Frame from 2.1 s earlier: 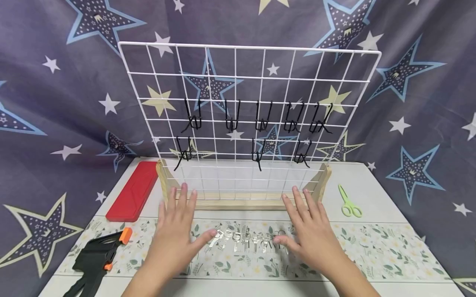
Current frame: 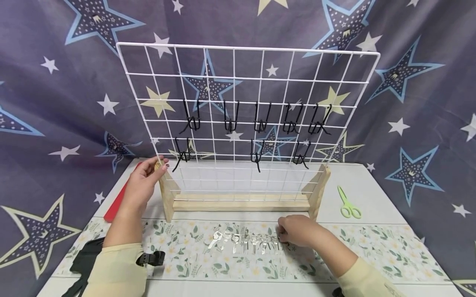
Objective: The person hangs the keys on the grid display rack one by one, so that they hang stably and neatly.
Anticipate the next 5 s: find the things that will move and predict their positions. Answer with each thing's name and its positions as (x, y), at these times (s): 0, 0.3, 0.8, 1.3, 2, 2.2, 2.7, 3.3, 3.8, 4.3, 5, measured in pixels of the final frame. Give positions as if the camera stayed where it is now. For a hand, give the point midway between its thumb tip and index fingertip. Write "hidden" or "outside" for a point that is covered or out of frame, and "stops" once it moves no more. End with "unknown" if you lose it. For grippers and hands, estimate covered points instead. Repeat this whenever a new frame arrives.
silver key with ring: (284, 244) (285, 244) (285, 241) (282, 238) (283, 218) (287, 207) (301, 191) (306, 178) (303, 176) (301, 172) (298, 168)
right hand: (275, 237) (274, 235) (273, 231) (278, 231) (281, 213) (286, 204) (302, 186) (308, 173) (306, 170) (304, 167) (300, 162)

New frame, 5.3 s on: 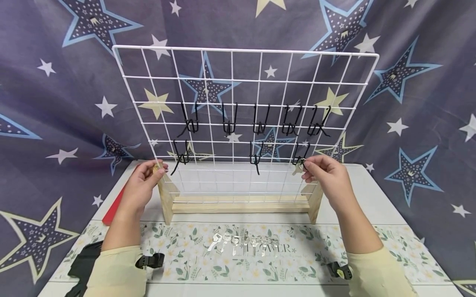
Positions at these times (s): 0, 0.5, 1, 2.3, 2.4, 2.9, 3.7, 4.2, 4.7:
silver key with ring: (274, 243) (274, 243) (274, 243) (274, 243) (274, 243) (274, 243) (275, 244) (274, 240) (268, 232)
right hand: (299, 162) (299, 161) (300, 164) (272, 225) (271, 229) (269, 239) (271, 241) (269, 233) (264, 224)

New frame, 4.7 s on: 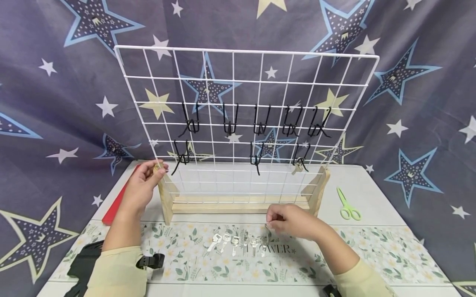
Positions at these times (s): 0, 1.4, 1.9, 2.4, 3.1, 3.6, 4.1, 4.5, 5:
silver key with ring: (268, 232) (262, 200) (260, 188) (257, 182) (254, 174) (254, 170) stops
right hand: (264, 224) (261, 192) (260, 182) (258, 174) (257, 168) (255, 164) (254, 161) (254, 159) (256, 164)

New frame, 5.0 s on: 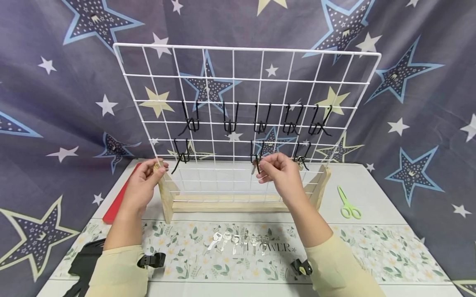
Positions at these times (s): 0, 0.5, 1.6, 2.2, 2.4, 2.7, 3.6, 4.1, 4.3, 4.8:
silver key with ring: (264, 244) (264, 244) (264, 244) (264, 244) (265, 245) (265, 245) (261, 234) (255, 224) (252, 223) (245, 220)
right hand: (256, 162) (257, 182) (258, 229) (261, 238) (261, 240) (263, 239) (259, 225) (252, 218) (249, 215) (242, 212)

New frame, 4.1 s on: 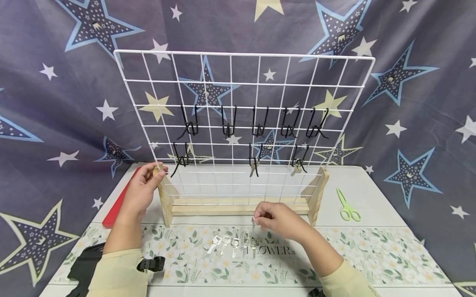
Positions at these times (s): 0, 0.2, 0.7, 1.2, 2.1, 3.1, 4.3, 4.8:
silver key with ring: (254, 226) (251, 224) (244, 221) (232, 218) (214, 215) (196, 209) (179, 197) (172, 191)
right hand: (251, 220) (249, 218) (241, 214) (231, 212) (214, 210) (196, 203) (180, 190) (173, 182)

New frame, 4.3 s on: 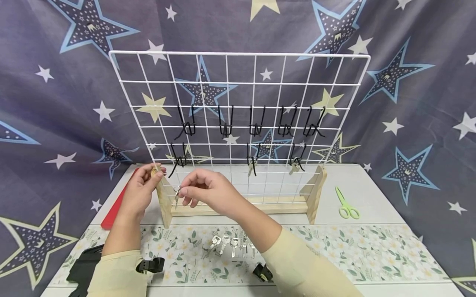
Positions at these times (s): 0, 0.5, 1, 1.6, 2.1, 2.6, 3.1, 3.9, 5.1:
silver key with ring: (177, 198) (170, 192) (169, 186) (173, 180) (176, 176) (179, 171) stops
right hand: (178, 191) (171, 183) (170, 178) (173, 173) (176, 168) (177, 165) (178, 162) (193, 177) (247, 232)

